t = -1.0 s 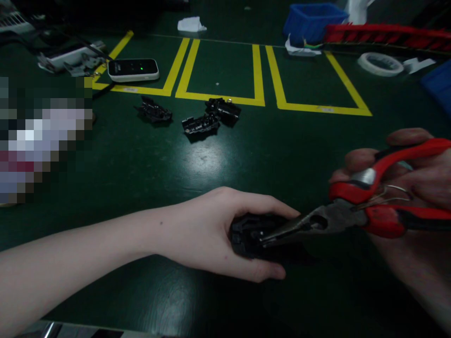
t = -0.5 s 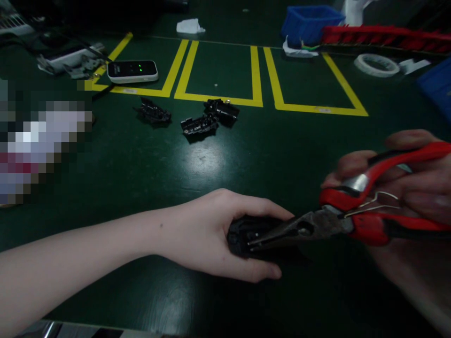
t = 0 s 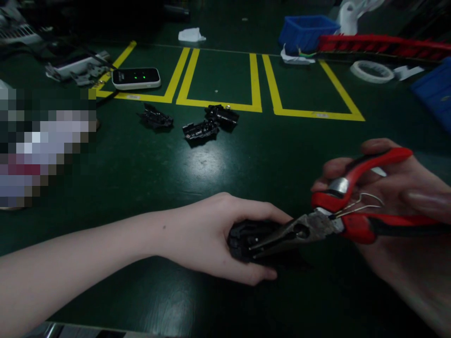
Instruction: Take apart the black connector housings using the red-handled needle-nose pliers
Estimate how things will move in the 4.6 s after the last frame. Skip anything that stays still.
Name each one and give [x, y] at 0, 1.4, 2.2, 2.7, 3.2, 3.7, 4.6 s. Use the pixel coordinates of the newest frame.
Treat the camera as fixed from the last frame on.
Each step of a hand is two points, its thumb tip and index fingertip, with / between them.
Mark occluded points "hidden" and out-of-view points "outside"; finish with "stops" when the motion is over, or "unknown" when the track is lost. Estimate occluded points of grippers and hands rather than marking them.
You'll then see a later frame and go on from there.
red-handled needle-nose pliers: [335, 220] [345, 212] [343, 213] [342, 213] [340, 217] [342, 209] [346, 215]
left hand: [281, 291]/[302, 239] [279, 293]/[301, 240] [274, 293]/[302, 246] [281, 295]/[302, 251] [280, 294]/[297, 243] [293, 292]/[300, 243] [281, 304]/[299, 251]
right hand: [388, 180]/[368, 151] [388, 177]/[389, 143] [388, 178]/[382, 148] [378, 179]/[382, 149] [385, 188]/[396, 150] [386, 176]/[390, 143] [396, 179]/[399, 143]

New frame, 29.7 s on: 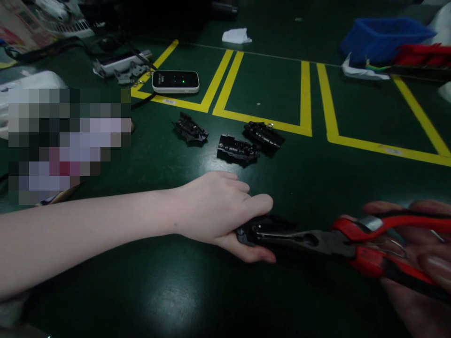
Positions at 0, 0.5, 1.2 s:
right hand: [407, 243]/[407, 207] [418, 240]/[397, 208] [396, 234]/[370, 207]

